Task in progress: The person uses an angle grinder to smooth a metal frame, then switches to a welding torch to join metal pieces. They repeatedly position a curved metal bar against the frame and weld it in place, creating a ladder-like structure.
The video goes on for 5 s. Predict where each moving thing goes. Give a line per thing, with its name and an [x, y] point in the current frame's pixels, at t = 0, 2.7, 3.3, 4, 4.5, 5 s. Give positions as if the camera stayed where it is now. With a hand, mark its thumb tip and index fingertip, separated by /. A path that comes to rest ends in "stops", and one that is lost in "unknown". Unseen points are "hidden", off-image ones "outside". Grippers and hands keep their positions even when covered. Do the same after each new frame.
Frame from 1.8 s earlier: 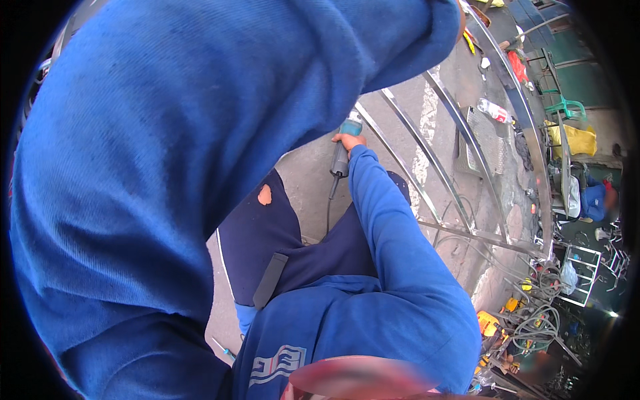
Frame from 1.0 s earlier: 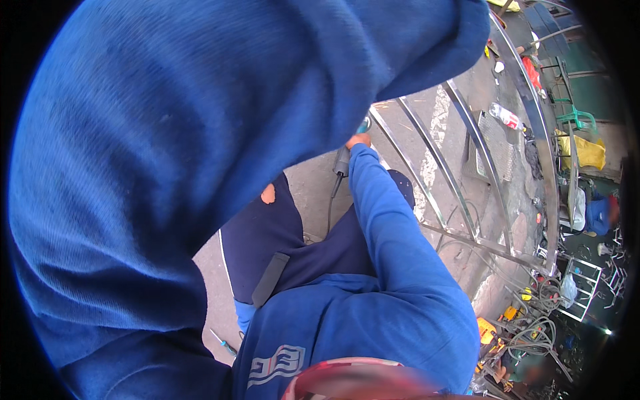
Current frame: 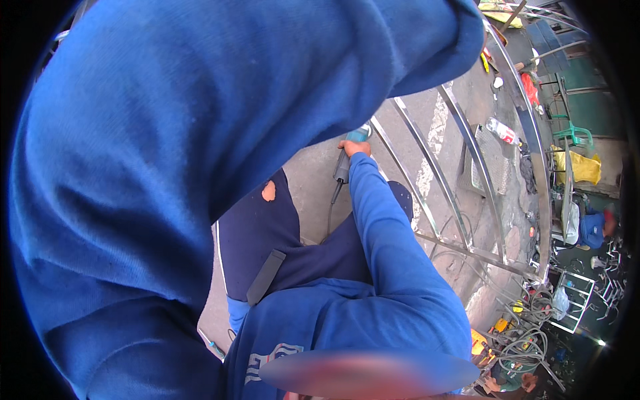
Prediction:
teal angle grinder: [351, 146] [343, 175] [336, 162] [339, 167] [319, 156] [332, 154]
stainless steel frame: [436, 166] [366, 104] [412, 94] [406, 97] [380, 88] [394, 90]
left hand: [390, 98]/[384, 77] [441, 29]/outside [161, 132]/[200, 40] [176, 73]/[138, 81] [120, 68]/[104, 37] [181, 66]/[120, 56]
right hand: [340, 144]/[354, 147] [331, 170]/[334, 168] [330, 154]/[330, 151] [335, 154]/[328, 151] [320, 146]/[311, 142] [334, 141]/[326, 140]

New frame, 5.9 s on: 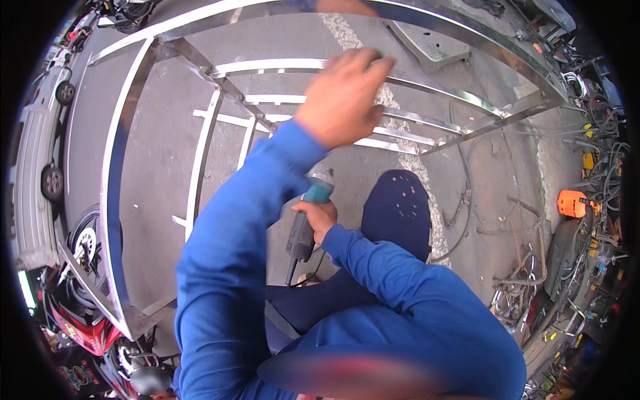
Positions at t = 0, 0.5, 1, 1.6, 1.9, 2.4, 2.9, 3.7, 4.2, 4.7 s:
teal angle grinder: [310, 213] [342, 272] [515, 326] [589, 297] [601, 290] hidden hidden hidden hidden hidden
stainless steel frame: [240, 100] [278, 95] [119, 60] hidden [120, 5] [165, 12] outside outside stops
left hand: [381, 97]/[391, 63] [392, 89]/[370, 83] unknown
right hand: [296, 206]/[303, 203] [322, 268]/[336, 261] [508, 322]/[509, 311] [590, 288]/[583, 279] [591, 295]/[591, 275] unknown

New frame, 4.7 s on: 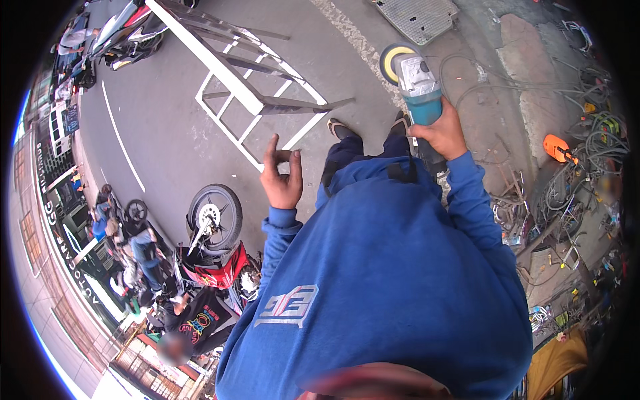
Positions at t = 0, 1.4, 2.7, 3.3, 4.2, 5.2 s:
teal angle grinder: [423, 105] [405, 151] [410, 112] [401, 110] [411, 115] [411, 115]
welding electrode holder: [414, 155] [414, 155] [411, 155] [427, 160] [453, 155] [477, 166]
left hand: [295, 151]/[275, 134] [367, 194]/[379, 185] [399, 124]/[391, 112] [389, 120]/[380, 108] [381, 150]/[377, 139] [309, 128]/[286, 119]
right hand: [412, 126]/[420, 97] [383, 157]/[392, 142] [411, 170]/[417, 164] [421, 169]/[425, 168] [441, 162]/[444, 166] [463, 169]/[460, 170]

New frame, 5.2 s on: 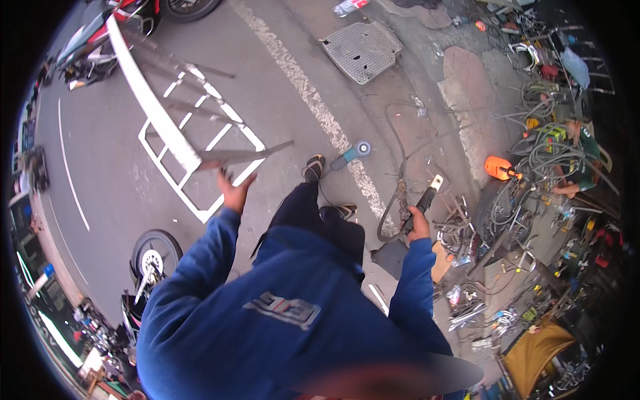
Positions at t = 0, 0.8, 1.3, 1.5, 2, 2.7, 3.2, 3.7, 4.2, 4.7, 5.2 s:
stainless steel frame: [185, 115] [234, 109] [251, 92] [251, 139] stops
welding electrode holder: [425, 200] [465, 184] [459, 169] [455, 155] [386, 136] [477, 194] [471, 207] [464, 220] [465, 231] [484, 233] [513, 198]
welding ground clamp: hidden hidden hidden hidden hidden hidden hidden hidden [390, 167] [394, 183] [348, 187]
left hand: [255, 176]/[229, 166] [321, 130]/[316, 132] [361, 143]/[342, 138] [403, 188]/[394, 173] [363, 165]/[366, 163] [313, 172]/[317, 172] [345, 196]/[343, 195] [372, 191]/[370, 189] [382, 180]/[390, 172] [378, 191]/[379, 188] [347, 190]/[349, 190]
right hand: [411, 205]/[408, 207] [452, 203]/[449, 204] [445, 189]/[442, 190] [434, 187]/[429, 183] [382, 161]/[386, 159] [454, 210]/[456, 209] [446, 211]/[450, 211] [460, 210]/[453, 208] [470, 218]/[463, 215] [487, 218]/[483, 220] [520, 191]/[512, 193]

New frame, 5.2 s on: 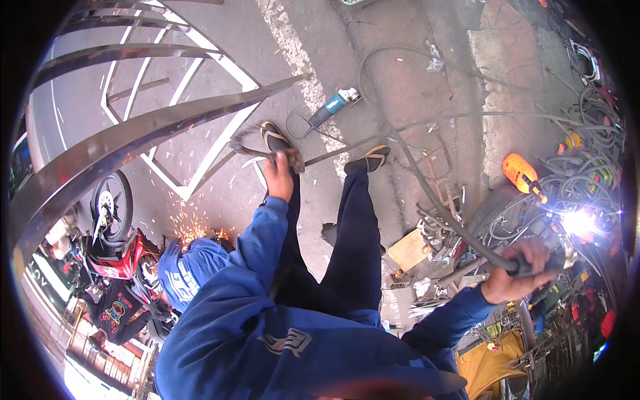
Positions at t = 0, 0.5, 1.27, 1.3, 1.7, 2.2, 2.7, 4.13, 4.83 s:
stainless steel frame: [165, 65] [165, 65] [165, 65] [165, 65] [165, 65] [165, 65] [165, 65] [173, 32] [167, 69]
welding electrode holder: [537, 262] [471, 262] [401, 378] [401, 390] [489, 351] [470, 240] [428, 231] [309, 376] [199, 385]
welding ground clamp: [267, 153] [270, 123] [267, 121] [267, 121] [267, 121] [267, 121] [267, 121] [267, 121] hidden
left hand: [281, 153]/[288, 153] [287, 126]/[285, 130] unknown
right hand: [556, 272]/[543, 267] [484, 255]/[467, 243] [340, 390]/[339, 340] [341, 399]/[339, 349] [441, 377]/[422, 324] [428, 289]/[400, 263] [371, 301]/[376, 246] outside/[323, 364] outside/[295, 392]

